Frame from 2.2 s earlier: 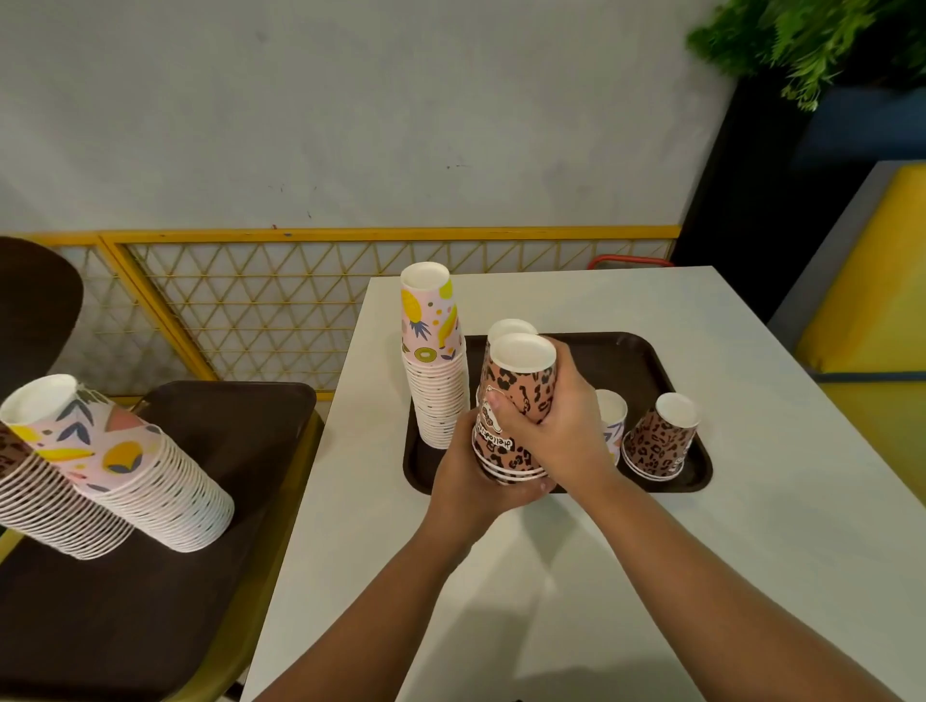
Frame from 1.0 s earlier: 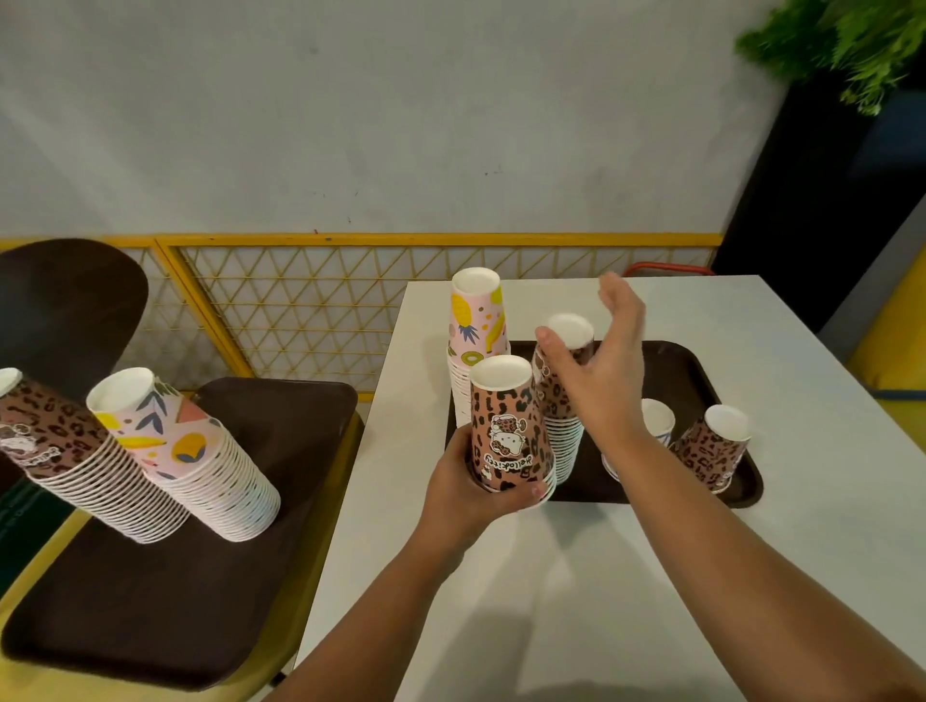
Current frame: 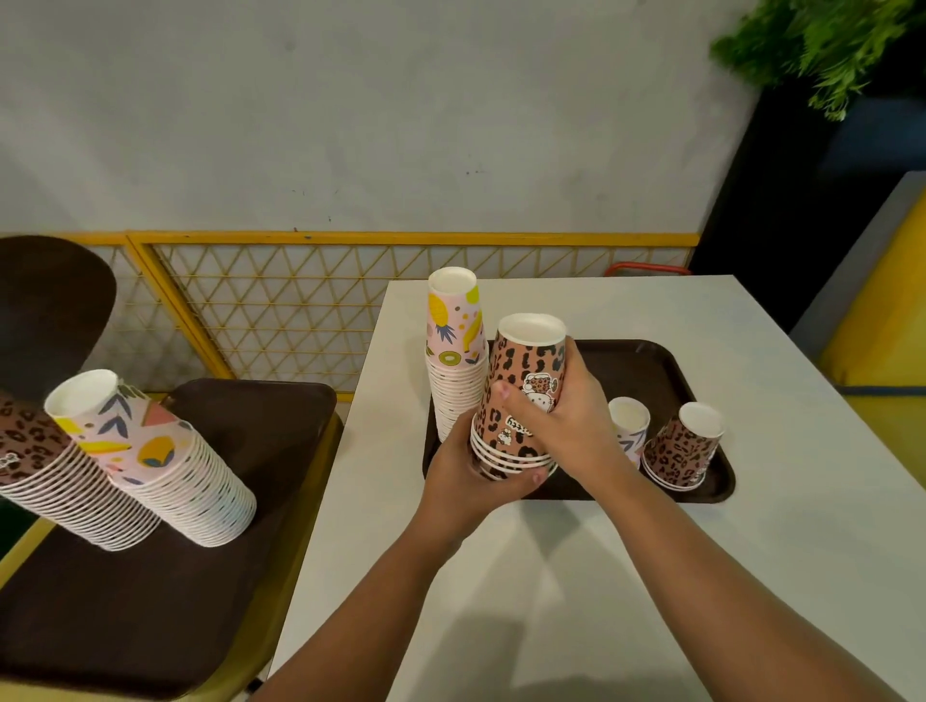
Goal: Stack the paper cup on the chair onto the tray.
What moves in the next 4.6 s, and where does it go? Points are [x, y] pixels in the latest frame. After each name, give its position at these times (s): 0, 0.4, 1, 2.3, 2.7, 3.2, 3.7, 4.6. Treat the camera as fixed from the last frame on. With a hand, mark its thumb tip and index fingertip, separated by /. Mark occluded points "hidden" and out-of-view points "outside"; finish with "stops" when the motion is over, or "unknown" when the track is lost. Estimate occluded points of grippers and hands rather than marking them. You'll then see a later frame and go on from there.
short stack of leopard-print paper cups: [517, 405] [506, 401] [473, 392] [532, 338] [538, 354] stops
stack of pink fruit-print paper cups: [162, 465] [162, 465] [162, 465] [162, 465] [162, 465] [162, 465] [162, 465] [203, 435]
left hand: [542, 475]/[502, 402] [534, 478]/[497, 407] [513, 462]/[473, 402] [493, 336]/[499, 320] [517, 347]/[496, 337] [379, 388]/[363, 359] [173, 451]/[26, 456] [247, 511]/[204, 464]
right hand: [494, 388]/[523, 334] [488, 379]/[514, 333] [519, 292]/[568, 246] [507, 371]/[540, 315] [509, 389]/[538, 339] [461, 332]/[491, 284] [135, 424]/[155, 354] [140, 403]/[171, 349]

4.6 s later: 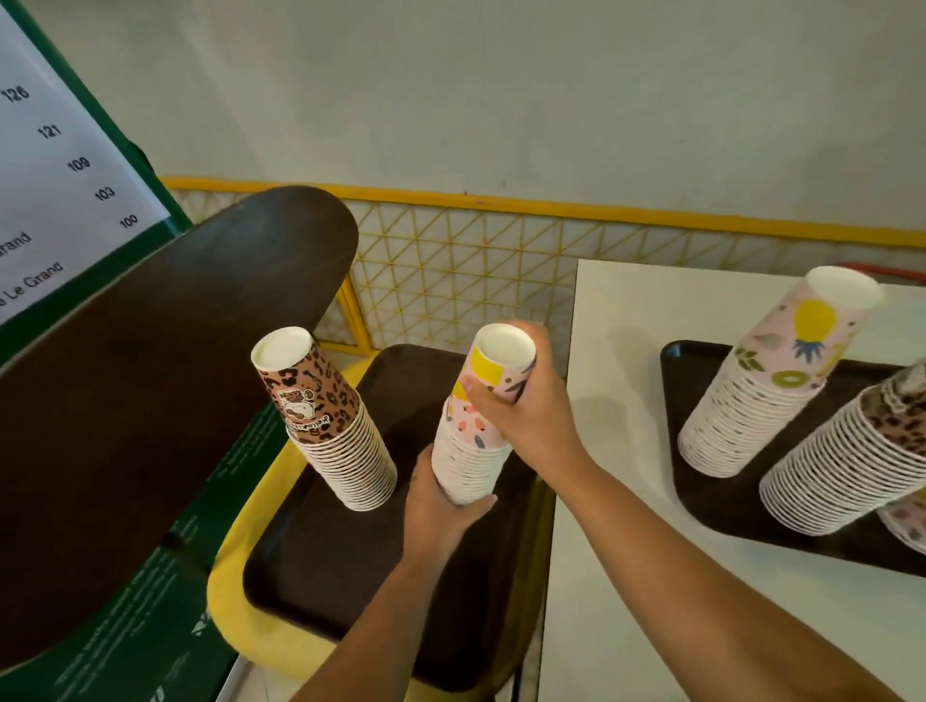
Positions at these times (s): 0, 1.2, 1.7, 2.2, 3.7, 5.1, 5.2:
stack of pink fruit-print paper cups: [479, 420] [887, 472] outside outside outside outside outside
left hand: [497, 502]/[447, 441] [867, 606]/[779, 475] outside outside outside/[910, 533] outside outside
right hand: [459, 384]/[495, 329] [911, 407]/outside outside outside outside outside outside

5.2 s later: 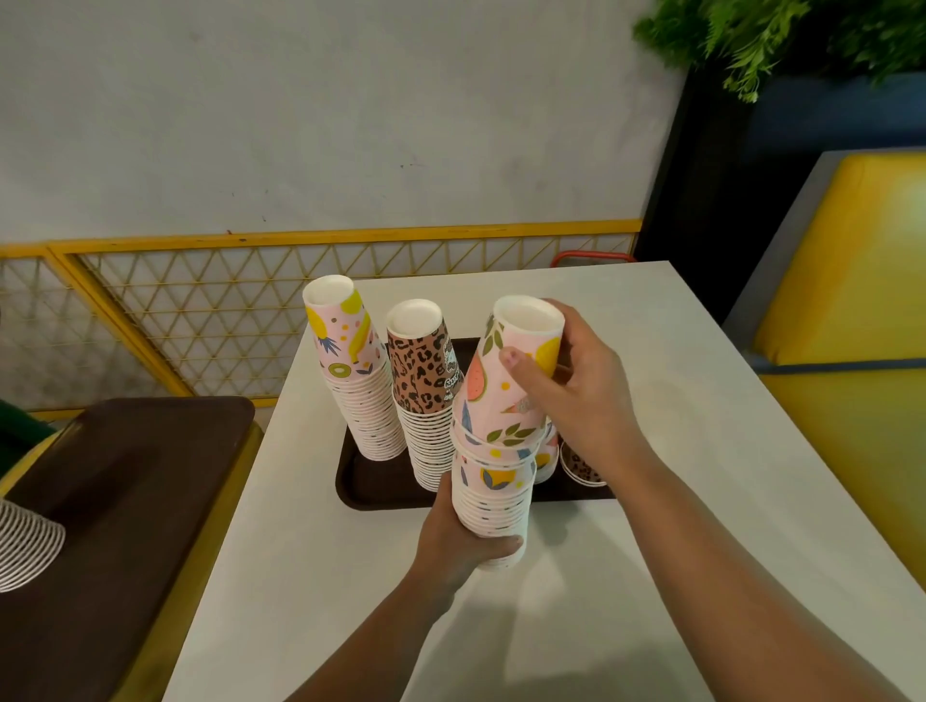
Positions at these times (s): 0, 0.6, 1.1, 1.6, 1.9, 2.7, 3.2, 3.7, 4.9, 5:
stack of pink fruit-print paper cups: [493, 481] [484, 465] [483, 460] [489, 460] [493, 458] [478, 463] [486, 461] [489, 477] [490, 457] [490, 457]
left hand: [526, 549]/[483, 466] [519, 545]/[471, 464] [518, 538]/[469, 460] [525, 538]/[479, 455] [526, 542]/[483, 459] [516, 540]/[471, 463] [527, 533]/[481, 453] [523, 537]/[483, 465] [528, 525]/[481, 449] [526, 528]/[479, 450]
right hand: [500, 352]/[518, 309] [597, 261]/[595, 257] [524, 377]/[555, 349] [466, 402]/[485, 348] [474, 388]/[494, 345] [539, 348]/[568, 319] [462, 421]/[486, 371] [498, 354]/[518, 330] [469, 409]/[491, 363] [468, 400]/[495, 357]

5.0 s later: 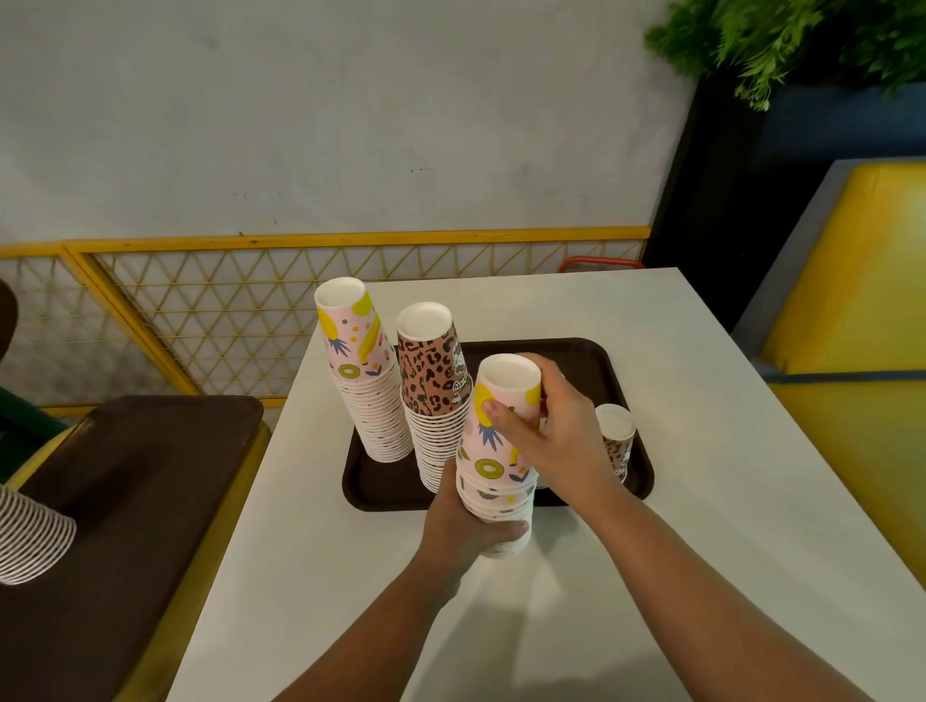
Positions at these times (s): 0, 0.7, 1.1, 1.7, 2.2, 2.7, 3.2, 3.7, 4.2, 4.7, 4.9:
stack of pink fruit-print paper cups: [498, 460] [491, 466] [493, 461] [499, 479] [498, 461] [500, 456] [509, 464] [504, 461] [505, 452] [511, 446] [516, 457]
left hand: [532, 533]/[486, 453] [528, 531]/[484, 462] [531, 522]/[489, 454] [533, 530]/[494, 459] [527, 524]/[487, 455] [543, 508]/[495, 441] [539, 516]/[497, 451] [534, 514]/[491, 453] [538, 501]/[494, 441] [550, 509]/[509, 441] [551, 519]/[509, 449]
right hand: [477, 403]/[504, 360] [547, 322]/[585, 288] [505, 382]/[548, 328] [504, 369]/[527, 338] [546, 320]/[583, 283] [478, 427]/[517, 358] [493, 405]/[529, 364] [545, 289]/[602, 255] [529, 363]/[565, 317] [487, 409]/[520, 364] [510, 378]/[536, 337]

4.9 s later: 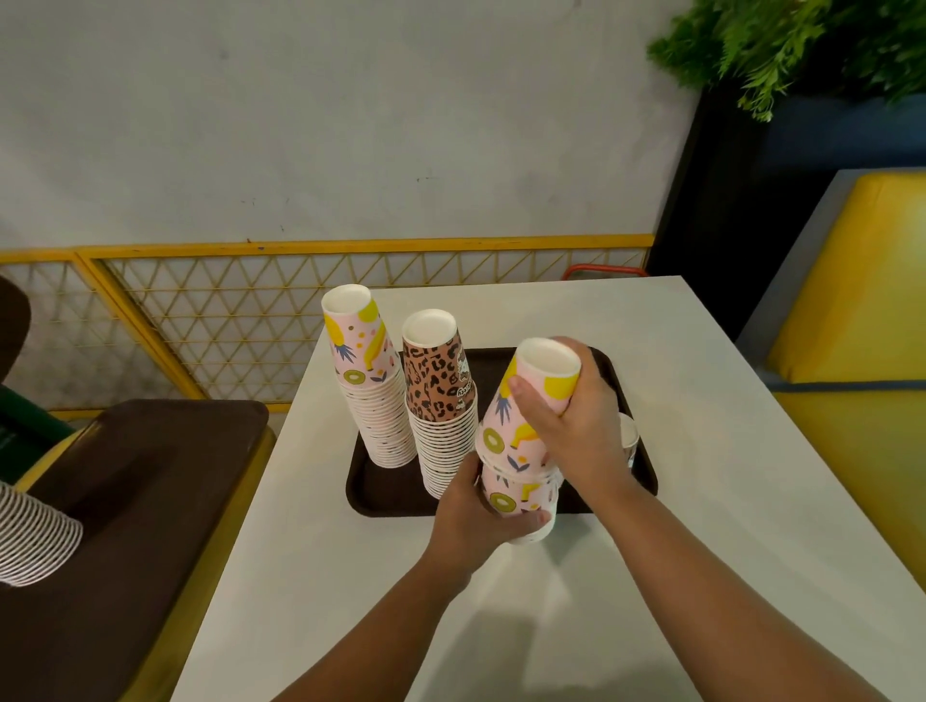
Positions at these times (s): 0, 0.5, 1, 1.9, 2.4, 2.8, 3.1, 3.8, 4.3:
stack of pink fruit-print paper cups: [519, 463] [515, 461] [518, 459] [522, 461] [517, 450] [520, 432] [541, 405] [554, 372] [547, 376]
left hand: [553, 526]/[513, 455] [542, 516]/[504, 453] [556, 507]/[511, 447] [550, 525]/[512, 461] [547, 509]/[505, 443] [559, 488]/[514, 418] [559, 475]/[518, 399] [521, 353]/[500, 343] [486, 385]/[471, 348]
right hand: [513, 384]/[539, 344] [550, 307]/[592, 273] [490, 428]/[529, 359] [555, 283]/[604, 240] [531, 340]/[589, 281] [484, 448]/[523, 370] [509, 402]/[551, 356] [514, 364]/[564, 316] [532, 332]/[592, 282]

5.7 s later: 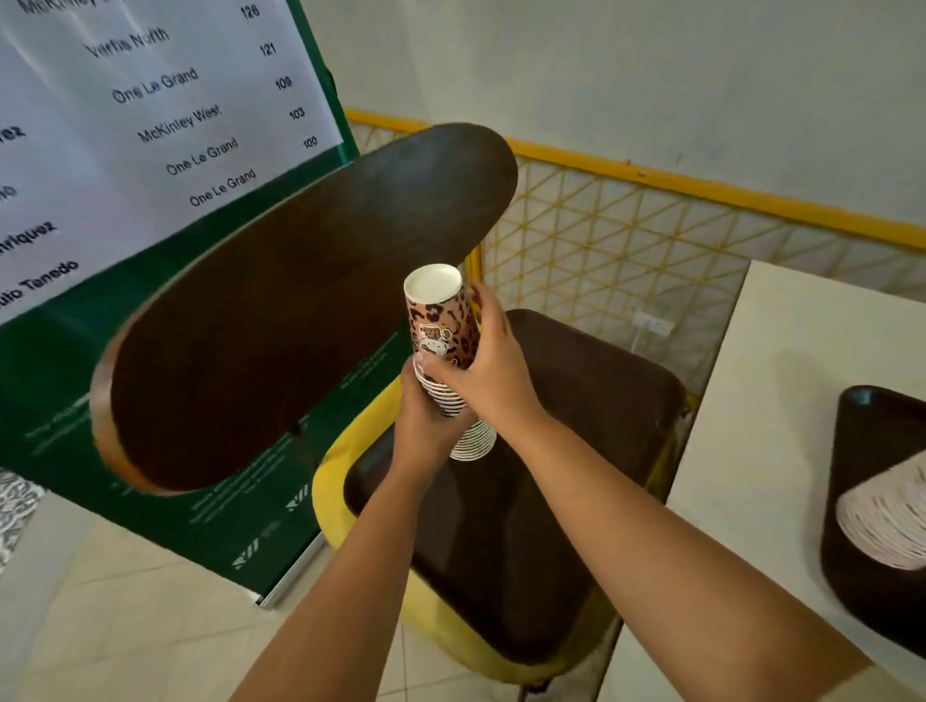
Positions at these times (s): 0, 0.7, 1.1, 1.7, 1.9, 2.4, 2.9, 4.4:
tall stack of leopard-print paper cups: [450, 369] [504, 359] [625, 392] outside outside hidden hidden hidden
left hand: [490, 402]/[431, 339] [517, 435]/[470, 374] [610, 496]/[568, 412] outside outside outside outside outside
right hand: [418, 353]/[471, 274] [479, 353]/[529, 307] [592, 395]/[641, 325] outside outside unknown

